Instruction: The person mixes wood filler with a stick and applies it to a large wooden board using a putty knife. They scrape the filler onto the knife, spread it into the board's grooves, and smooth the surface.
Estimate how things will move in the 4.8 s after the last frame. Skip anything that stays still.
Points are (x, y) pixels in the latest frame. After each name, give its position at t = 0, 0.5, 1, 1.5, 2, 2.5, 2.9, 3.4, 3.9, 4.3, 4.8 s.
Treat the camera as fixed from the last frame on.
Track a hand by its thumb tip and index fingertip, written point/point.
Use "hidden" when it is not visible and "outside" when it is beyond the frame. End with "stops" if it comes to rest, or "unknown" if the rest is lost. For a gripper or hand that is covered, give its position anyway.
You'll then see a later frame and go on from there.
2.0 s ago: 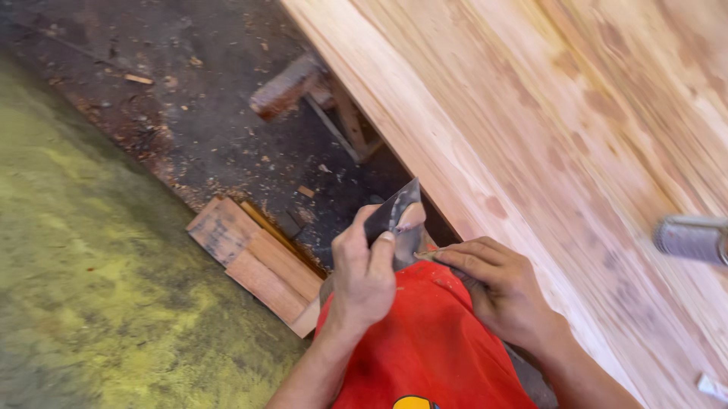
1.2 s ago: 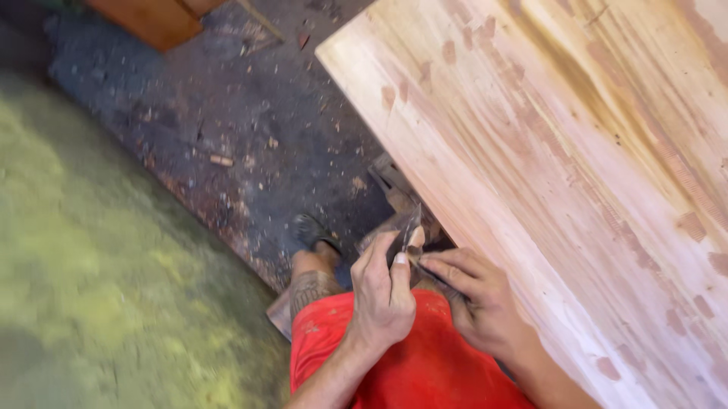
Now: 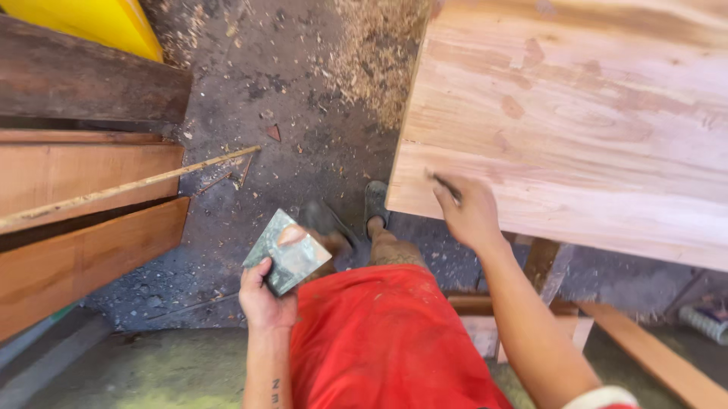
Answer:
large metal scraper blade: (287, 252) (236, 125) (226, 130) (283, 135) (323, 138) (309, 105) (262, 29) (259, 40) (250, 62) (258, 55) (298, 61)
small metal scraper blade: (445, 185) (439, 161) (449, 158) (490, 167) (519, 177) (496, 181) (417, 163) (455, 171) (470, 164) (458, 154) (353, 144)
left hand: (263, 242)/(259, 222) (226, 98)/(237, 80) (221, 100)/(232, 85) (275, 103)/(283, 85) (318, 106)/(325, 90) (308, 70)/(319, 63) outside (262, 7)/outside (248, 22)/(267, 17) (273, 34)/(283, 12) (317, 51)/(321, 33)
right hand: (430, 180)/(430, 164) (407, 163)/(412, 138) (425, 159)/(425, 134) (453, 172)/(452, 150) (480, 179)/(483, 157) (496, 172)/(500, 169) (416, 160)/(425, 153) (427, 169)/(434, 149) (439, 159)/(444, 137) (462, 132)/(467, 136) (375, 137)/(371, 124)

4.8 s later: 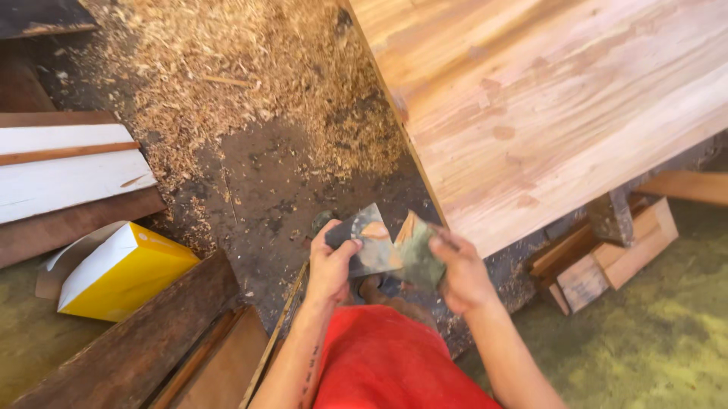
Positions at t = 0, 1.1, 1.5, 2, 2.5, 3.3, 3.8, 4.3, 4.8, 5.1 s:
large metal scraper blade: (364, 241) (452, 296) (534, 344) (569, 406) (608, 392) outside outside outside outside outside
small metal scraper blade: (419, 250) (543, 406) (536, 376) outside outside outside outside outside outside outside
left hand: (370, 225)/(365, 213) (454, 321)/(460, 275) (525, 374)/(559, 330) outside/(598, 407) (614, 402)/(615, 389) outside outside outside outside outside
right hand: (432, 237)/(418, 225) (544, 403)/(544, 395) (528, 395)/(549, 386) outside outside outside outside outside outside outside

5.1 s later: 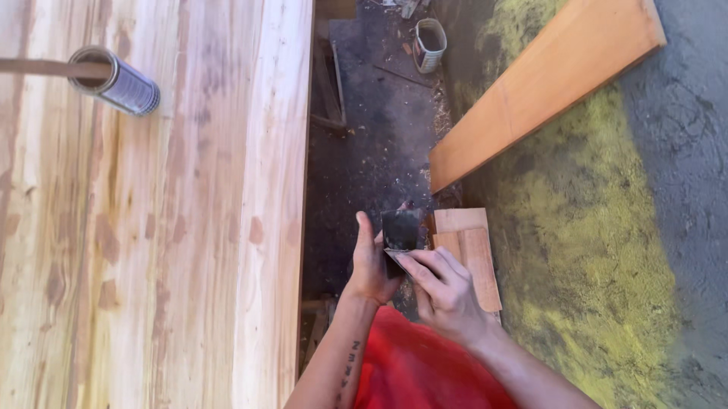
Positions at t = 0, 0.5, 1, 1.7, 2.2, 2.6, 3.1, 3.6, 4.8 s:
large metal scraper blade: (398, 233) (339, 127) (317, 30) (294, 34) (288, 17) (278, 30) (321, 29) outside (397, 15)
small metal scraper blade: (398, 259) (340, 140) outside outside (365, 1) outside outside outside (384, 2)
left hand: (353, 213)/(411, 206) (336, 142)/(355, 111) (336, 51)/(313, 6) (296, 60)/(288, 11) (271, 8)/outside (227, 14)/(293, 4) (336, 36)/(312, 14) (347, 13)/outside (415, 2)/outside
right hand: (416, 273)/(401, 253) (355, 156)/(343, 133) (345, 16)/outside outside (363, 7)/outside outside (337, 3)/outside outside outside

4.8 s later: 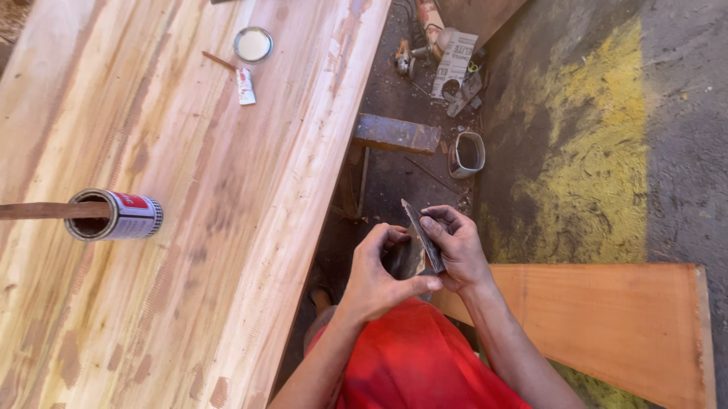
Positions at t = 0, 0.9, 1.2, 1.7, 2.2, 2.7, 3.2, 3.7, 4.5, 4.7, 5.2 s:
large metal scraper blade: (423, 236) (510, 260) (485, 292) (503, 232) (394, 245) (358, 220) (350, 239) (341, 239) (336, 229) (336, 244) (324, 225)
small metal scraper blade: (406, 259) (443, 278) (438, 271) (389, 259) (436, 256) (432, 242) (352, 280) (342, 260) (338, 251) (359, 231) (322, 273)
left hand: (437, 285)/(409, 243) (443, 315)/(441, 250) (438, 313)/(434, 241) (405, 295)/(400, 241) (413, 268)/(422, 221) (369, 250)/(372, 204) (369, 273)/(355, 202) (353, 259)/(345, 205) (347, 264)/(356, 228) (341, 273)/(334, 207) (347, 269)/(354, 245)
right hand: (428, 221)/(424, 215) (503, 246)/(513, 222) (471, 284)/(480, 255) (514, 212)/(526, 206) (434, 243)/(434, 243) (441, 253)/(440, 241) (380, 294)/(353, 281) (372, 273)/(350, 256) (365, 266)/(342, 254) (370, 245)/(354, 227) (339, 271)/(316, 260)

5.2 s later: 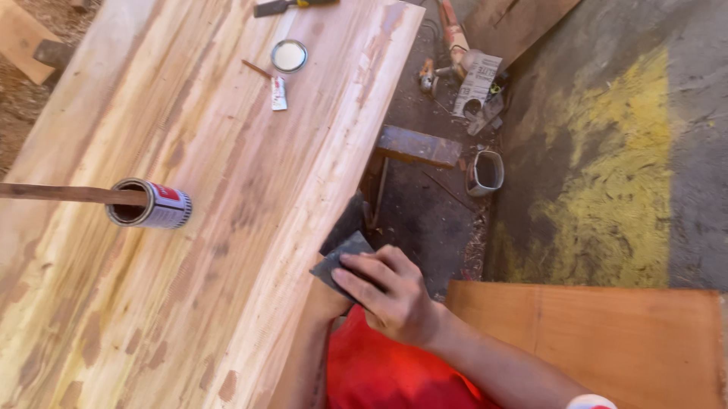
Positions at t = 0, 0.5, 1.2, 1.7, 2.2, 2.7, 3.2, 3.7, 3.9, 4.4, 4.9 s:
large metal scraper blade: (345, 225) (333, 252) (324, 246) (355, 222) (348, 237) (344, 240) (346, 239) (337, 229) (352, 244) (439, 248) (517, 279)
small metal scraper blade: (344, 264) (407, 233) (412, 239) (359, 253) (350, 239) (348, 227) (353, 223) (336, 244) (390, 204) (417, 260) (459, 284)
left hand: (364, 269)/(372, 246) (325, 268)/(318, 222) (297, 252)/(348, 224) (380, 252)/(363, 195) (361, 254)/(357, 203) (358, 259)/(349, 202) (357, 264)/(351, 214) (356, 256)/(363, 228) (361, 272)/(357, 222) (443, 286)/(426, 240) (450, 328)/(452, 263)
right hand: (360, 264)/(339, 250) (407, 239)/(405, 221) (413, 243)/(412, 227) (379, 267)/(359, 253) (377, 252)/(356, 236) (375, 244)/(354, 222) (373, 240)/(356, 216) (358, 248)/(330, 239) (399, 206)/(402, 187) (443, 230)/(437, 228) (507, 267)/(521, 242)

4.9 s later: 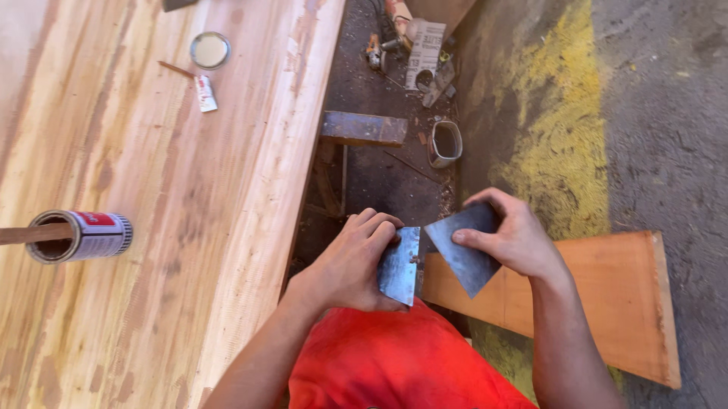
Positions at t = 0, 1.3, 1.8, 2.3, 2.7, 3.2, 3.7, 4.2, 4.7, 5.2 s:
large metal scraper blade: (466, 247) (262, 198) (266, 145) (274, 115) (264, 145) (205, 191) (153, 237) (130, 215) (108, 124) (131, 108)
small metal scraper blade: (399, 265) (96, 292) (88, 248) (151, 220) (212, 258) (204, 308) stops
open can of wood filler: (80, 235) (80, 235) (105, 226) (153, 187) (149, 178) (149, 178) (149, 178) (149, 178) (156, 159) (159, 150)
long wooden mixing stick: outside outside outside (70, 202) (89, 183) (89, 183) (89, 183) (114, 155) (169, 91) (227, 89)
left hand: (402, 308)/(396, 243) (119, 262)/(57, 268) (120, 223)/(71, 226) (187, 196)/(134, 189) (225, 258)/(161, 234) (219, 237)/(173, 252) (133, 242)/(130, 237) (112, 220)/(120, 214) (99, 125)/(135, 122) (123, 101)/(161, 111)
right hand: (456, 237)/(467, 209) (254, 192)/(258, 182) (256, 133)/(256, 128) (264, 100)/(262, 95) (265, 137)/(258, 124) (211, 186)/(207, 173) (89, 178)/(57, 147) (110, 162)/(105, 162) (172, 119)/(170, 112) (206, 112)/(214, 109)

